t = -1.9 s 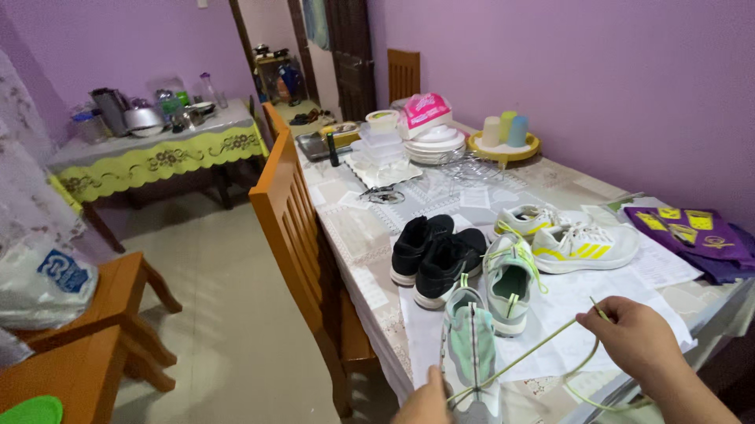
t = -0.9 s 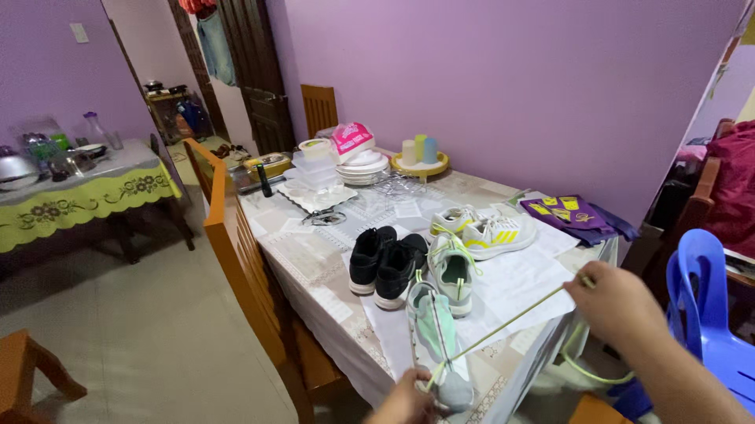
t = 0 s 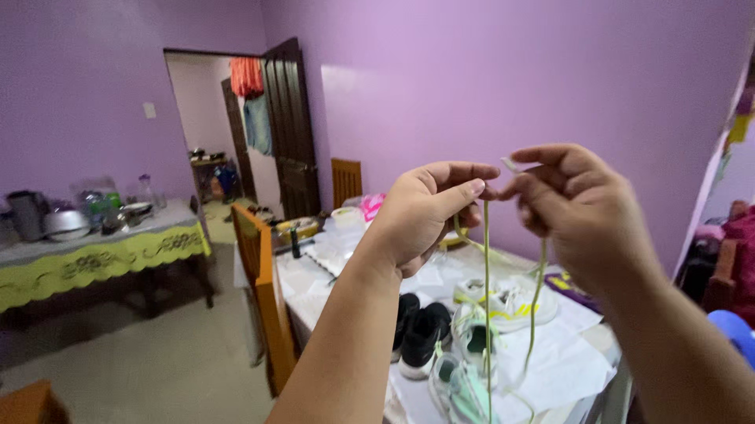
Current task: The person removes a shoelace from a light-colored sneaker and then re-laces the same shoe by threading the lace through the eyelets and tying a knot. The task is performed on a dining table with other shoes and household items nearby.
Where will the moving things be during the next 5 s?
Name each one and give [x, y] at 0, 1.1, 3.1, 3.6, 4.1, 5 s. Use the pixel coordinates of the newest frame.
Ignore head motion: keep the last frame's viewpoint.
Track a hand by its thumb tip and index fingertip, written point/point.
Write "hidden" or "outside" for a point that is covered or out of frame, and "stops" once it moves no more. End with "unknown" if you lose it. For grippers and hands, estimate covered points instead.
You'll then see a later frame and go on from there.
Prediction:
neon green shoelace: [488, 312] [533, 216] [466, 188] [496, 316] [433, 362] outside
left hand: [480, 186]/[493, 175] [520, 12]/[526, 9] [464, 33]/[473, 29] [512, 252]/[507, 255] [436, 340]/[440, 341] [453, 392]/[448, 396]
right hand: [528, 182]/[518, 171] [544, 48]/[528, 61] [470, 338]/[463, 342] [510, 275]/[500, 276] [512, 321]/[510, 322] outside

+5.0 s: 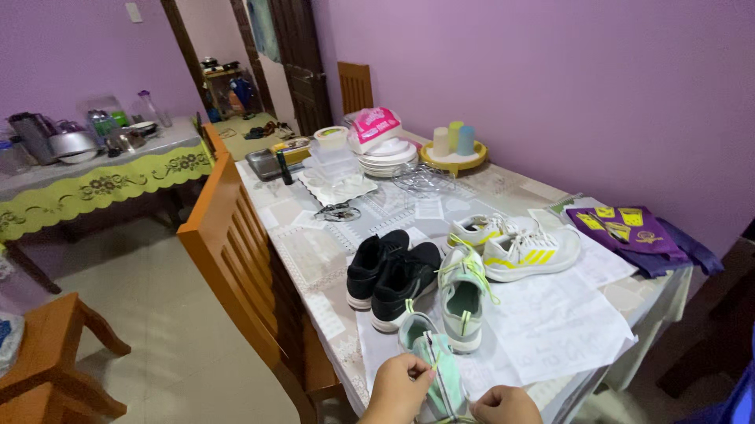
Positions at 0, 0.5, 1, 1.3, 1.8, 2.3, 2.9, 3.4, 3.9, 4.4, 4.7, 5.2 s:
grey and mint sneaker: [438, 375] [448, 379] [450, 381] [452, 389] [456, 396] [450, 393] [448, 385] [445, 374] [445, 379] [429, 380] [429, 382] [420, 369]
neon green shoelace: [454, 417] [466, 410] [474, 416] [464, 420] [464, 419] [459, 417] [461, 418] [471, 402] [477, 351] [439, 413] [478, 327] [428, 406]
left hand: [433, 375]/[427, 379] [448, 354]/[441, 350] [453, 349]/[446, 349] [453, 346]/[445, 347] [455, 345]/[448, 346] [451, 346]/[446, 346] [451, 349]/[445, 349] [444, 344]/[438, 342] [448, 346]/[447, 345] [441, 349]/[434, 347] [433, 350]/[430, 351] [393, 377]/[388, 380]
right hand: [477, 407]/[488, 412] [478, 409]/[484, 415] [477, 403]/[484, 413] [485, 402]/[484, 409] [490, 402]/[486, 406] [483, 396]/[480, 402] [475, 388]/[478, 395] [471, 359]/[476, 362] [483, 242]/[480, 240] [461, 379]/[462, 380] [537, 237]/[533, 238] [447, 352]/[446, 336]

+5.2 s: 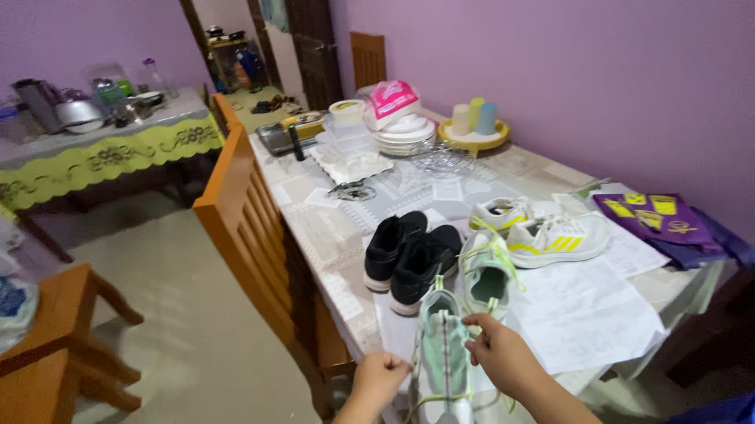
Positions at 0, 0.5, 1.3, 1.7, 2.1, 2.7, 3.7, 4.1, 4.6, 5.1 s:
neon green shoelace: [446, 397] [445, 399] [444, 396] [442, 397] [440, 397] [441, 399] [401, 375] [445, 280] [435, 270] [389, 299]
left hand: [410, 366]/[404, 369] [410, 396]/[403, 402] [420, 389]/[416, 394] [423, 388]/[413, 391] [422, 381]/[408, 381] [415, 362]/[411, 366] [437, 317]/[441, 300] [442, 327]/[438, 320] [434, 291]/[442, 305] [386, 233]/[392, 248]
right hand: [470, 344]/[468, 326] [449, 334]/[446, 317] [442, 356]/[436, 337] [440, 369]/[434, 353] [441, 369]/[436, 354] [444, 368]/[447, 359] [427, 353]/[421, 353] [478, 234]/[477, 240] [469, 225]/[471, 221] [447, 386]/[440, 342]

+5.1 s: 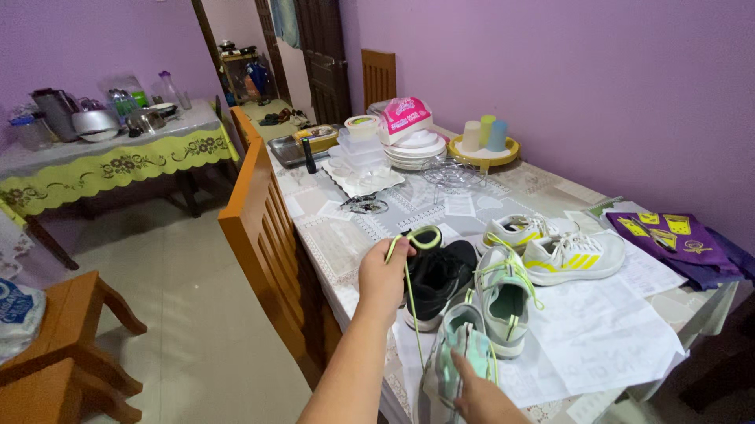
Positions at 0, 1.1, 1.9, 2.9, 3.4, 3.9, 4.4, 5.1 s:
grey and mint sneaker: [461, 365] [459, 384] [459, 387] [463, 380] [464, 383] [458, 374] [450, 370] [457, 370]
neon green shoelace: [413, 312] [454, 339] [444, 340] [442, 335] [458, 359] [448, 338] [418, 321] [386, 367]
left hand: [410, 246]/[415, 261] [440, 377]/[444, 374] [443, 377]/[445, 372] [435, 368]/[438, 366] [458, 361]/[463, 367] [445, 290]/[451, 291] [371, 232]/[381, 237] [440, 370]/[433, 356]
right hand: [464, 402]/[457, 356] [472, 389]/[479, 385] [466, 388]/[471, 382] [447, 363]/[446, 358] [464, 307]/[460, 306] [488, 366]/[504, 360] [448, 401]/[444, 361] [448, 386]/[448, 372]

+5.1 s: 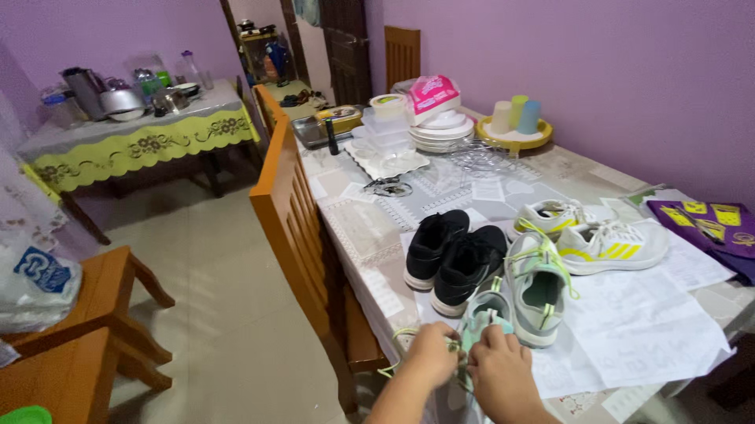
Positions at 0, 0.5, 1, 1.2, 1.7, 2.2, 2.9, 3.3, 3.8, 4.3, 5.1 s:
grey and mint sneaker: [481, 356] [476, 365] [476, 368] [488, 368] [493, 367] [493, 364] [491, 363] [495, 365] [498, 369] [484, 361] [491, 364]
neon green shoelace: [407, 350] [457, 343] [443, 359] [463, 381] [497, 375] [493, 377] [493, 378] [498, 379] [526, 362] [478, 377] [478, 372]
left hand: [463, 355]/[455, 340] [444, 317]/[449, 321] [422, 320]/[425, 320] [433, 328]/[434, 312] [487, 369]/[483, 366] [478, 365]/[469, 354] [485, 367]/[474, 352] [496, 371]/[484, 359] [492, 345]/[489, 336] [451, 346]/[452, 336] [452, 376]/[439, 378]
right hand: [471, 372]/[471, 357] [479, 372]/[479, 340] [503, 378]/[488, 348] [513, 374]/[493, 345] [515, 383]/[518, 367] [512, 388]/[513, 378] [509, 382]/[510, 375] [504, 377]/[513, 378] [613, 314]/[606, 314] [512, 387]/[518, 370] [516, 382]/[519, 349]

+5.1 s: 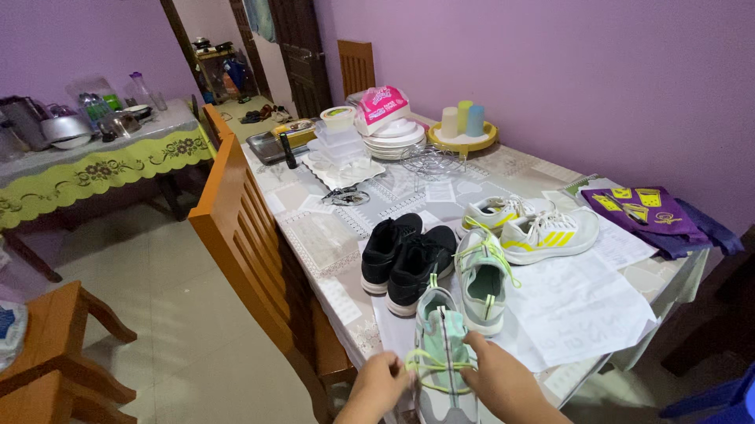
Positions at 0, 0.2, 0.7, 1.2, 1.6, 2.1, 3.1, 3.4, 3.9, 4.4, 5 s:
grey and mint sneaker: [446, 359] [441, 358] [442, 358] [442, 358] [443, 360] [446, 360] [454, 373] [457, 378] [453, 375] [445, 372] [456, 366]
neon green shoelace: [434, 367] [431, 365] [436, 361] [427, 367] [433, 372] [408, 382] [470, 370] [471, 373] [466, 372] [453, 378] [478, 343]
left hand: [409, 374]/[398, 378] [401, 355]/[396, 357] [387, 328]/[377, 317] [335, 299]/[335, 288] [409, 385]/[409, 371] [363, 279]/[371, 290] [474, 332]/[477, 330] [474, 342]/[472, 331] [465, 343]/[465, 325] [470, 356]/[476, 326] [473, 338]/[475, 330]
right hand: [466, 373]/[469, 341] [462, 375]/[469, 367] [489, 356]/[496, 352] [534, 332]/[546, 326] [466, 381]/[466, 362] [471, 363]/[475, 358] [487, 368]/[484, 370] [482, 375]/[478, 380] [479, 371]/[476, 378] [474, 362]/[469, 363] [540, 254]/[533, 259]

